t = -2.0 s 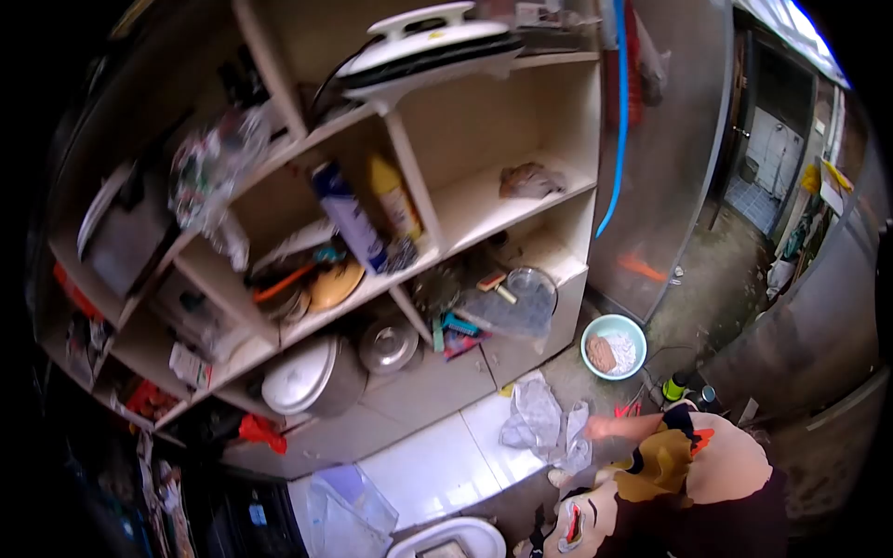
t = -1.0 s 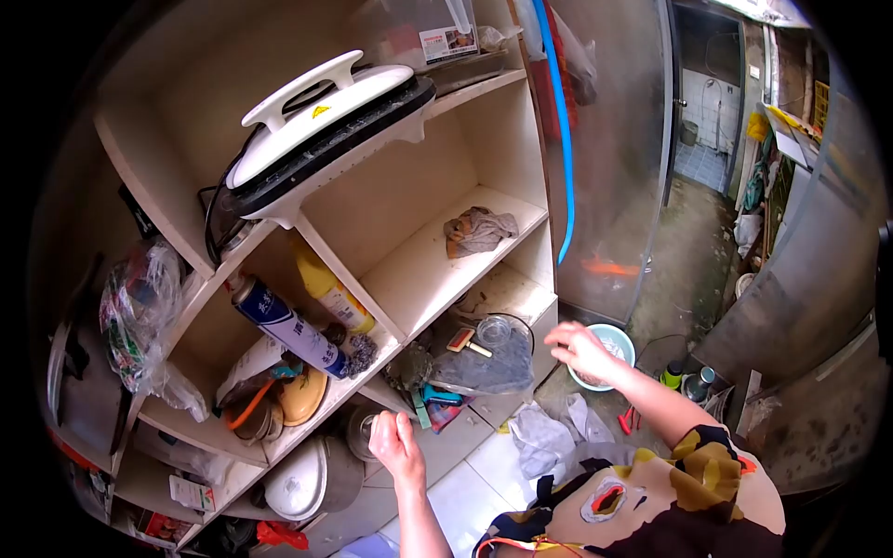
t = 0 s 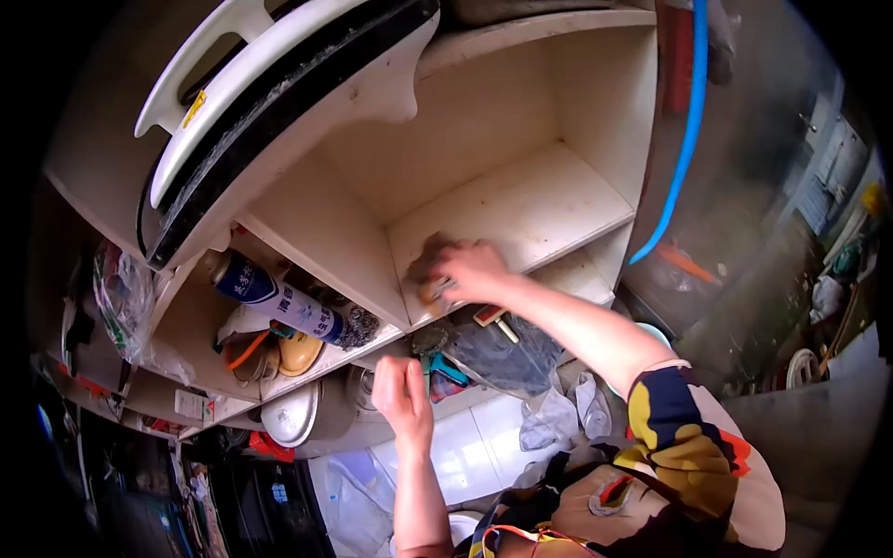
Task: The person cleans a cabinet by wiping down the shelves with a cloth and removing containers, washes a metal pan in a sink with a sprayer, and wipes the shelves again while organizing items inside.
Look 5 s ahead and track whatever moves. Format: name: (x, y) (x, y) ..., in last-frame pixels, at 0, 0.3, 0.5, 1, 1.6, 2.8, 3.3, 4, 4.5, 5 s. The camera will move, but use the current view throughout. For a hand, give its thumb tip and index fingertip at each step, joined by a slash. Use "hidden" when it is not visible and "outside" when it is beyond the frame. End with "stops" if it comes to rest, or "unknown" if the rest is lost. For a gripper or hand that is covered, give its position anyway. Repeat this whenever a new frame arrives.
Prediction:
grey cleaning cloth: (434, 268) (442, 196) (371, 165) (427, 164) (476, 166) (457, 75) (378, 120) (600, 74) (633, 70) (654, 79)
left hand: (407, 361)/(409, 374) (382, 284)/(380, 288) (391, 268)/(388, 274) (387, 260)/(387, 266) (390, 257)/(387, 262) (390, 251)/(388, 259) (398, 244)/(391, 254) (388, 247)/(384, 254) stops
right hand: (454, 288)/(439, 271) (453, 201)/(445, 181) (379, 158)/(369, 138) (383, 191)/(374, 179) (481, 166)/(479, 150) (458, 83)/(458, 67) (345, 139)/(344, 121) (600, 114)/(602, 102) (612, 93)/(616, 85) (641, 104)/(638, 82)

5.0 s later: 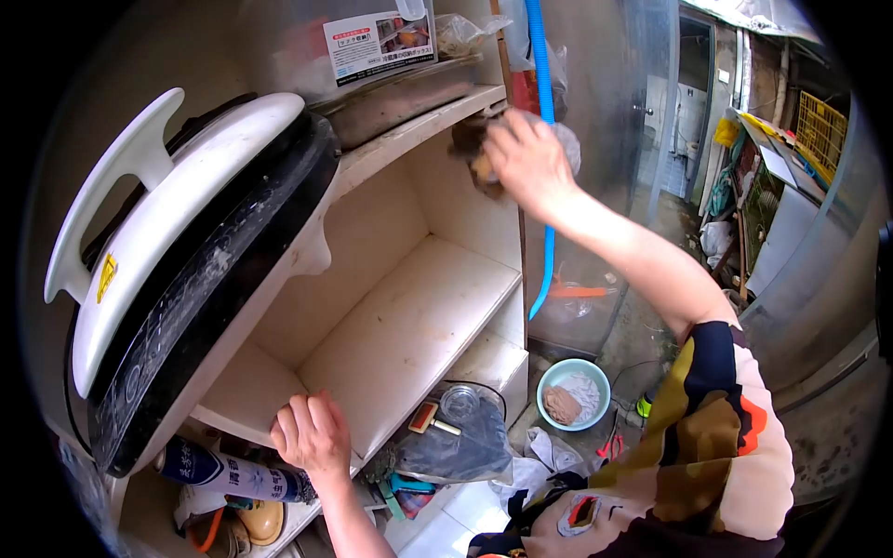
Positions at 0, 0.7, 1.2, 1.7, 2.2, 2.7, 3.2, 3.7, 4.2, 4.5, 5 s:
grey cleaning cloth: (509, 148) (493, 162) (449, 170) (420, 177) (432, 231) (334, 380) (409, 291) (346, 408) (333, 358) (327, 372) (365, 360)
left hand: (318, 395)/(317, 406) (318, 399)/(317, 406) (312, 398)/(316, 407) (315, 397)/(317, 406) (316, 404)/(319, 409) (326, 407)/(323, 411) (305, 531)/(311, 530) (321, 520)/(332, 519) (334, 522)/(348, 525) (340, 535)/(355, 539) (364, 493)/(379, 500)
right hand: (504, 177)/(498, 158) (487, 176)/(489, 164) (416, 173)/(420, 158) (427, 205)/(423, 192) (428, 245)/(430, 235) (341, 402)/(333, 384) (405, 317)/(408, 289) (365, 425)/(346, 421) (330, 357)/(330, 349) (306, 370)/(305, 342) (376, 379)/(363, 364)

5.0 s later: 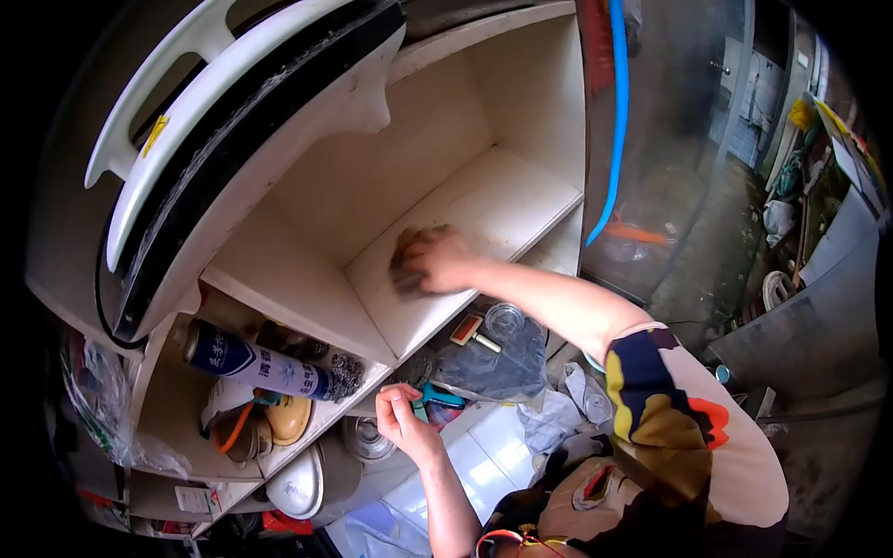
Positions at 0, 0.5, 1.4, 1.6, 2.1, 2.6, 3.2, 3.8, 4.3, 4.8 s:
grey cleaning cloth: (416, 259) (456, 263) (548, 205) (545, 243) (618, 373) (630, 396) (616, 370) (597, 408) (554, 394) (547, 385)
clear plastic bag with dark disc: (491, 363) (491, 363) (491, 363) (491, 363) (491, 363) (491, 363) (491, 363) (494, 359) (496, 348) (511, 337)
left hand: (393, 391)/(406, 401) (405, 383)/(417, 392) (415, 384)/(427, 395) (437, 387)/(448, 400) (564, 396)/(554, 372) (593, 418)/(590, 390) (598, 398)/(586, 388) (491, 392)/(495, 394) (495, 384)/(498, 394) (491, 333)/(501, 323)
right hand: (424, 279)/(413, 263) (468, 275)/(464, 256) (537, 195)/(539, 186) (535, 229)/(536, 221) (603, 390)/(592, 357) (659, 385)/(640, 381) (633, 352)/(613, 357) (599, 375)/(584, 388) (536, 364)/(532, 370) (537, 359)/(536, 364)

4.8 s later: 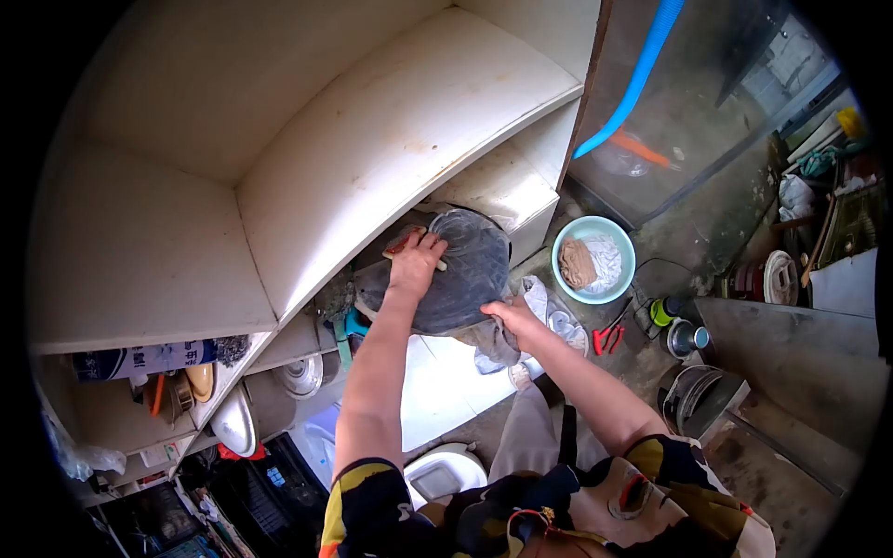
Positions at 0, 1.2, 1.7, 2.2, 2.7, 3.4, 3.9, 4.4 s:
grey cleaning cloth: (493, 339) (671, 403) (745, 298) (701, 301) (511, 350) (534, 364) (528, 384) (543, 375)
red and cream slicker brush: (413, 251) (371, 244) (381, 253) (391, 265) (454, 290) (509, 309) (500, 303) (510, 309)
clear plastic bag with dark disc: (446, 279) (615, 343) (744, 261) (749, 239) stops
left hand: (429, 257)/(443, 245) (405, 253)/(405, 246) (410, 259)/(408, 248) (417, 289)/(420, 276) (478, 322)/(480, 309) (508, 341)/(520, 308) (506, 346)/(515, 312) (398, 285)/(385, 263)
right hand: (484, 305)/(484, 307) (663, 373)/(661, 372) (753, 267)/(754, 275) (696, 270)/(693, 271) (490, 329)/(485, 327) (508, 366)/(505, 345) (508, 359)/(501, 346) (529, 358)/(523, 354)

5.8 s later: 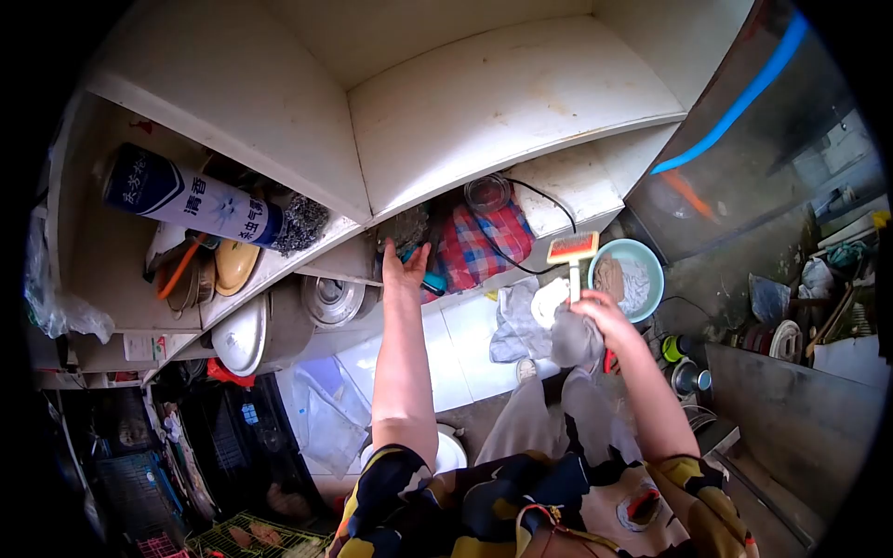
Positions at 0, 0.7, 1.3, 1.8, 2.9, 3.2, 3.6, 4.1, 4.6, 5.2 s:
grey cleaning cloth: (576, 338) (584, 258) (565, 263) (556, 342) (578, 355) (565, 241) (589, 265) (605, 289) (584, 329) (570, 351)
red and cream slicker brush: (573, 255) (582, 191) stops
crumpled white rag: (551, 300) (565, 244) (532, 243) hidden hidden (517, 204) (550, 192) (586, 241) (576, 289) (567, 311)
beaded glass dish: (403, 229) (405, 237) (441, 234) (495, 291) (484, 253) (458, 131) (420, 112) (407, 118) (411, 127) (404, 124)
metal spoon: hidden hidden (411, 251) (457, 288) (424, 252) (383, 144) (380, 114) (355, 131) (360, 161) (362, 160)
left hand: (386, 235)/(404, 240) (399, 231)/(411, 223) (436, 263)/(419, 249) (469, 318)/(447, 284) (443, 300)/(429, 244) (413, 175)/(423, 155) (387, 132)/(397, 133) (373, 125)/(380, 122) (367, 171)/(377, 162) (561, 339)/(549, 315)
right hand: (575, 306)/(571, 301) (579, 223)/(575, 230) (544, 240)/(542, 231) (536, 311)/(535, 254) (555, 296)/(547, 218) (547, 179)/(534, 137) (588, 181)/(563, 161) (623, 232)/(601, 233) (599, 285)/(585, 283) (580, 318)/(570, 317)

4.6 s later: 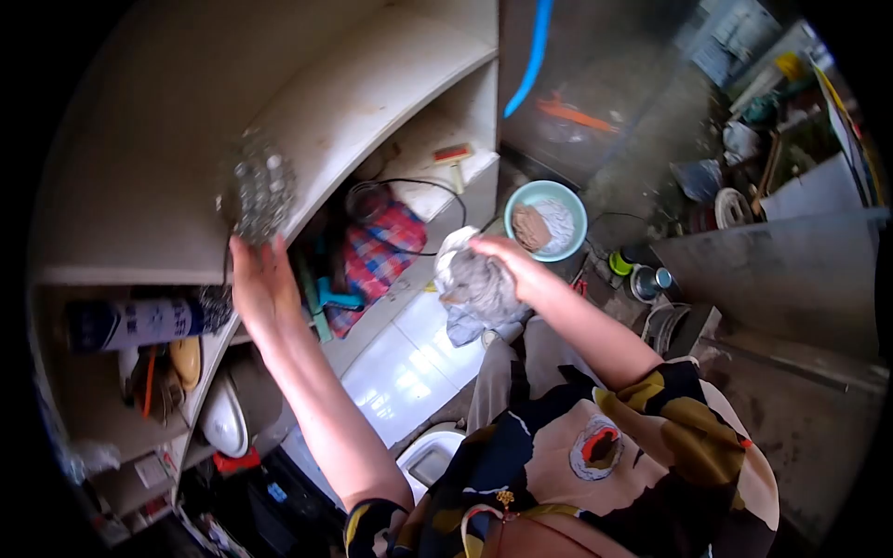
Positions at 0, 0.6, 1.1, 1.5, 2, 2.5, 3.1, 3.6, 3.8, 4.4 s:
grey cleaning cloth: (481, 286) (491, 310) (506, 311) (491, 314) (501, 304) (513, 290) (441, 363) (414, 322) (400, 342) (406, 340)
crumpled white rag: (455, 254) (470, 278) (490, 286) (474, 293) (478, 282) (492, 235) (406, 291) (360, 267) (339, 297) (341, 287)
tan towel: (529, 227) (529, 227) (529, 227) (530, 220) (545, 215) (626, 173) (504, 5) (353, 52) (338, 59) (369, 47)
left hand: (233, 243)/(242, 231) (477, 303)/(462, 286) (491, 312)/(492, 303) (483, 314)/(481, 308) (484, 307)/(483, 298) (498, 291)/(495, 255) (422, 363)/(411, 308) (395, 331)/(372, 289) (384, 348)/(356, 313) (382, 346)/(354, 303)
right hand: (475, 241)/(465, 245) (485, 276)/(479, 280) (537, 253)/(536, 251) (518, 230)/(527, 227) (558, 215)/(553, 211) (661, 184)/(623, 154) (452, 16)/outside (356, 61)/(368, 16) (317, 82)/(327, 44) (378, 50)/(386, 26)

